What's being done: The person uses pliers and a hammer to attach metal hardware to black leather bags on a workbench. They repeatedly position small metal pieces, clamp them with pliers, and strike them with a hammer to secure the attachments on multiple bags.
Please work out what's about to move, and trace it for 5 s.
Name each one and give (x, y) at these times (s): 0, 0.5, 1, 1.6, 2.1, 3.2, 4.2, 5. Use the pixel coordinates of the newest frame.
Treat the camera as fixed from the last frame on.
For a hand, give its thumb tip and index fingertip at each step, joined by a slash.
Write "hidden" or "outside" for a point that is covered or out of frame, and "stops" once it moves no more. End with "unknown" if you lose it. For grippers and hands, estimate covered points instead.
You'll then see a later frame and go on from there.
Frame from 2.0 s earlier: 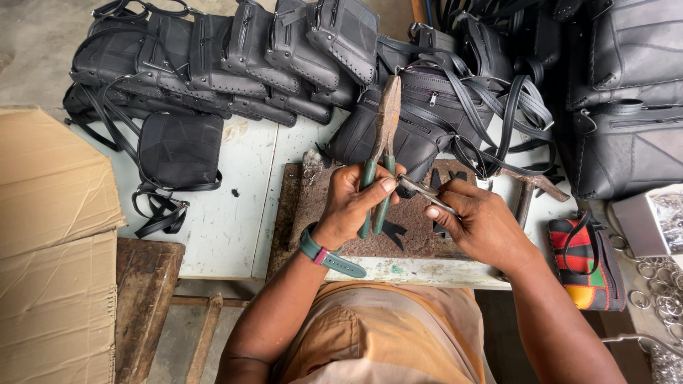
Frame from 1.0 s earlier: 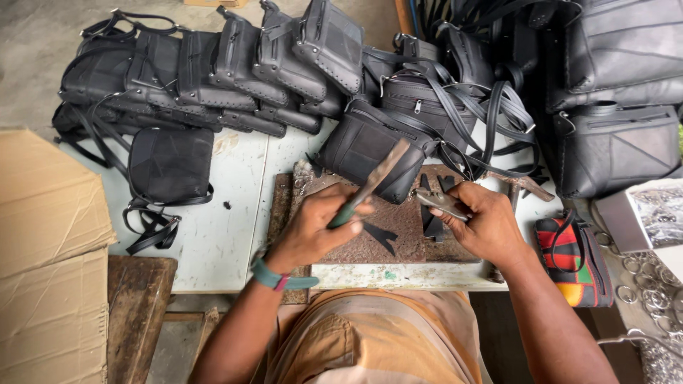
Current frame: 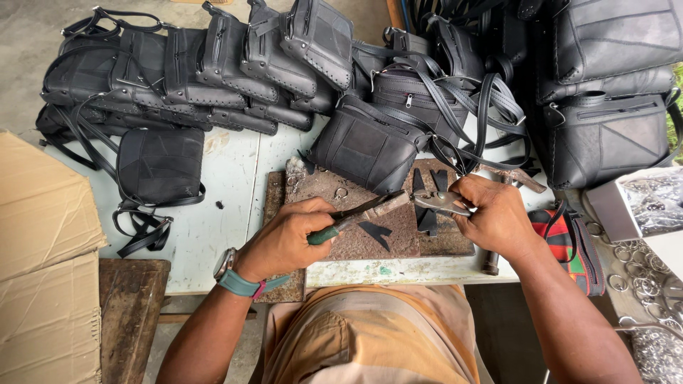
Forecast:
green-handled pliers: (354, 219) (363, 210) (350, 213) (235, 199) (234, 215) stops
steel slip-joint pliers: (446, 204) (427, 190) (412, 180) (356, 169) (363, 175) (386, 190) (380, 177) (378, 177)
black forked leather pull tab: (376, 233) (376, 233) (376, 233) (376, 233) (376, 233) (376, 233) (332, 175) (325, 168)
small metal ring: (411, 196) (407, 168) (384, 163) (335, 149) (334, 152) (361, 177) (347, 164) (344, 157)
left hand: (330, 238)/(331, 232) (358, 232)/(359, 226) (357, 244)/(361, 241) (269, 216)/(253, 184) (322, 156)/(317, 143) (315, 213)/(326, 206) (329, 160)/(326, 150) (334, 158)/(332, 148)
right hand: (458, 211)/(455, 197) (422, 188)/(432, 194) (414, 173)/(417, 174) (350, 175)/(365, 182) (356, 184)/(363, 185) (383, 198)/(395, 198) (387, 194)/(388, 186) (373, 187)/(385, 191)

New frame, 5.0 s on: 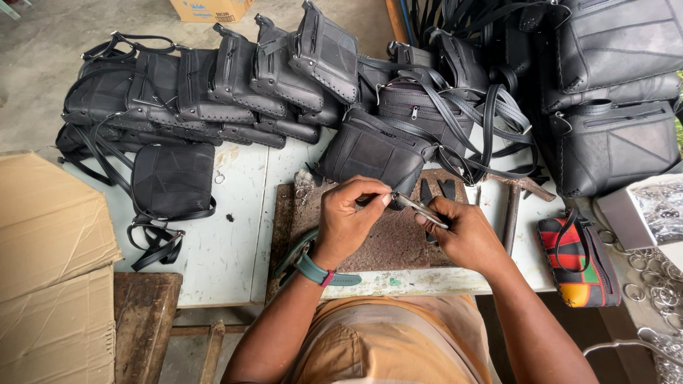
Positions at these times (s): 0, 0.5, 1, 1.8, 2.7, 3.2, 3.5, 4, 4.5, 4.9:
steel slip-joint pliers: (424, 211) (425, 213) (422, 217) (419, 215) (471, 217) (478, 202) (457, 199) (427, 211) (412, 221) (409, 222)
black leather bag with patchwork front: (374, 153) (374, 153) (374, 153) (374, 153) (374, 153) (383, 158) (379, 172) (378, 184) (377, 185) (371, 188)
black forked leather pull tab: (368, 199) (364, 202) (366, 204) hidden (445, 215) (448, 202) (422, 201) (386, 216) (370, 224) (365, 225)
small metal ring: (394, 195) (393, 197) (393, 201) (388, 204) (461, 202) (470, 186) hidden hidden hidden hidden
left hand: (387, 197)/(386, 190) (385, 199)/(384, 189) (385, 202)/(385, 195) (375, 208)/(378, 206) (383, 160)/(376, 149) (352, 140)/(337, 128) (333, 163)/(315, 145) (358, 154)/(364, 148) (357, 166)/(358, 168) (352, 163)/(355, 163)
right hand: (419, 221)/(430, 224) (417, 222)/(430, 226) (414, 227)/(424, 235) (430, 221)/(435, 219) (461, 214)/(473, 226) (461, 197)/(473, 207) (431, 202)/(460, 204) (415, 208)/(428, 203) (413, 220)/(421, 209) (410, 223)/(418, 213)

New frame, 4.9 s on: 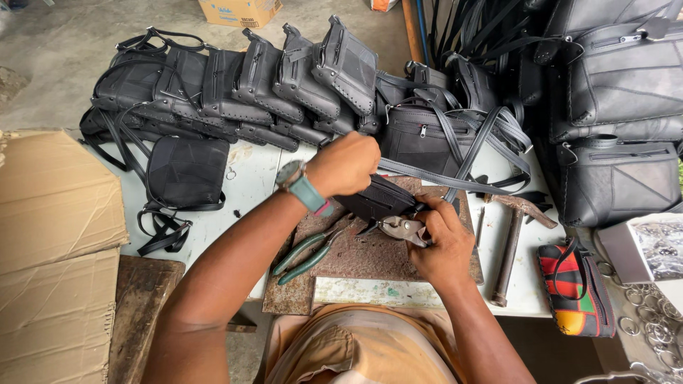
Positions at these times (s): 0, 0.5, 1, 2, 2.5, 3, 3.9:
steel slip-joint pliers: (409, 230) (462, 254) (469, 192) (450, 206) (448, 208) (442, 216) (417, 215)
black leather bag with patchwork front: (376, 196) (373, 197) (386, 188) (391, 204) (412, 247) (396, 211) (378, 204)
black forked leather pull tab: (368, 227) (425, 263) (435, 217) (406, 229) (406, 240) (388, 229) hidden
small metal ring: hidden hidden hidden (420, 196) (419, 197) (413, 203) (403, 196)
left hand: (361, 171)/(363, 171) (364, 166)/(362, 167) (394, 169)/(393, 167) (395, 187)/(409, 189) (405, 201)/(407, 199) (395, 200)/(406, 197) (395, 202)/(392, 192)
right hand: (410, 231)/(418, 222) (436, 249)/(445, 245) (469, 198)/(474, 188) (437, 217)/(444, 212) (448, 218)/(455, 209) (436, 228)/(444, 227) (417, 223)/(424, 219)

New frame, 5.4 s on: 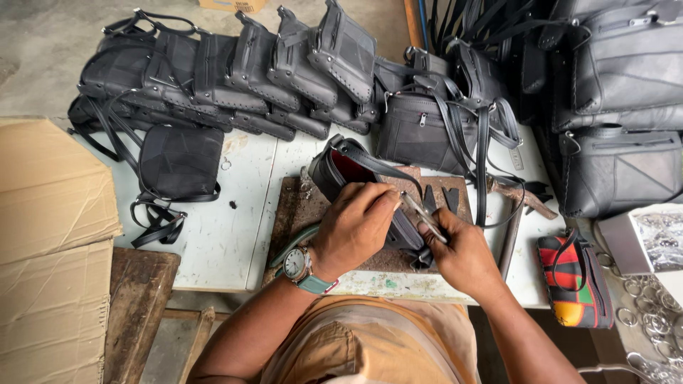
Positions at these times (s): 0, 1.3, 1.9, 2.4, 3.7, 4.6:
steel slip-joint pliers: (425, 218) (435, 211) (436, 220) (440, 223) (501, 217) (489, 211)
black leather bag with patchwork front: (370, 201) (388, 229) (391, 235) (391, 237) (355, 117) (349, 196)
small metal ring: (402, 194) (397, 211) (398, 220) (403, 223) hidden hidden
left hand: (394, 207)/(396, 194) (385, 217)/(389, 207) (388, 225)/(392, 220) (393, 229)/(397, 223) (274, 84)/(268, 83) (338, 148)/(349, 130)
right hand: (421, 226)/(434, 237) (452, 219)/(452, 190) (456, 220)/(458, 203) (464, 227)/(466, 212) (491, 234)/(514, 219) (349, 187)/(351, 161)

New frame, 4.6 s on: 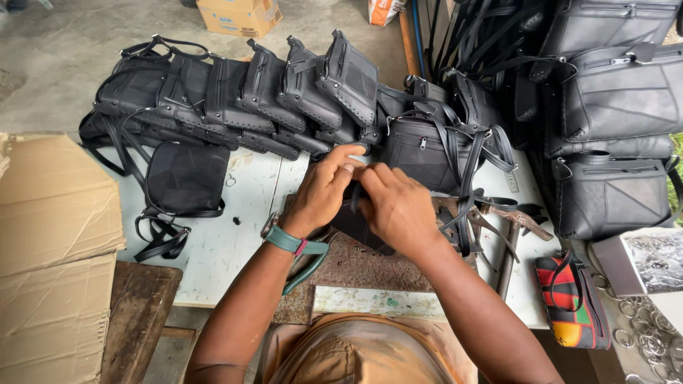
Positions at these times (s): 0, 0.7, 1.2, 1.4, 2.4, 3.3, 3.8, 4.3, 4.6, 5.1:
black leather bag with patchwork front: (357, 211) (368, 210) (364, 214) (366, 215) (428, 174) hidden hidden hidden (222, 180) (386, 31)
left hand: (348, 166)/(358, 151) (355, 197)/(356, 184) (380, 198)/(370, 186) (386, 187)/(381, 179) (420, 172)/(447, 115) unknown
right hand: (358, 203)/(361, 179) (434, 196)/(432, 189) (371, 185)/(370, 174) (391, 206)/(412, 156) (466, 179)/(480, 122) (427, 226)/(421, 145) (409, 155)/(414, 140) (666, 104)/(674, 97) (546, 308)/(523, 292) (517, 144)/(542, 109)

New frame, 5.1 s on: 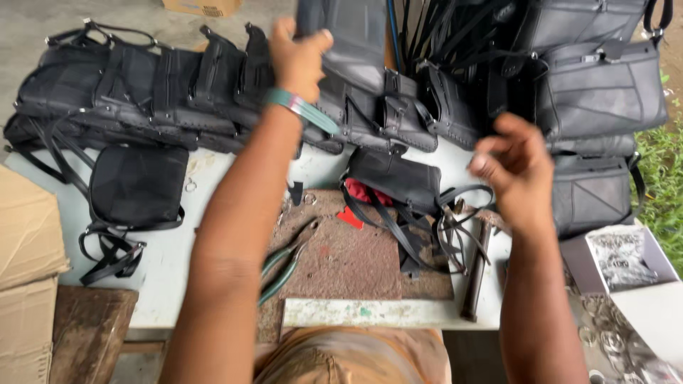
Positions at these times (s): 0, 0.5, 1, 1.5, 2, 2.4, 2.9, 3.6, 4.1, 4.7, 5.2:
black leather bag with patchwork front: (344, 37) (361, 90) (354, 94) (360, 97) stops
black leather bag with silver zipper and red lining: (392, 181) (390, 177) (383, 184) (389, 187) (385, 181) (374, 167) (361, 169) stops
left hand: (329, 32)/(299, 14) (350, 72)/(319, 65) (323, 108)/(306, 85) (351, 230)/(370, 179) (358, 185)/(356, 158) (338, 151)/(332, 138) (334, 156)/(329, 138) (292, 208)/(286, 185) (282, 276)/(280, 245) (402, 251)/(401, 249) (410, 230)/(409, 224)
right hand: (476, 160)/(499, 125) (417, 202)/(422, 178) (406, 232)/(405, 185) (400, 237)/(429, 201) (500, 183)/(502, 171) (528, 113)/(547, 117) (391, 198)/(395, 193) (452, 213)/(460, 201) (426, 270)/(430, 254) (469, 247)/(470, 236) (462, 243)/(460, 234)

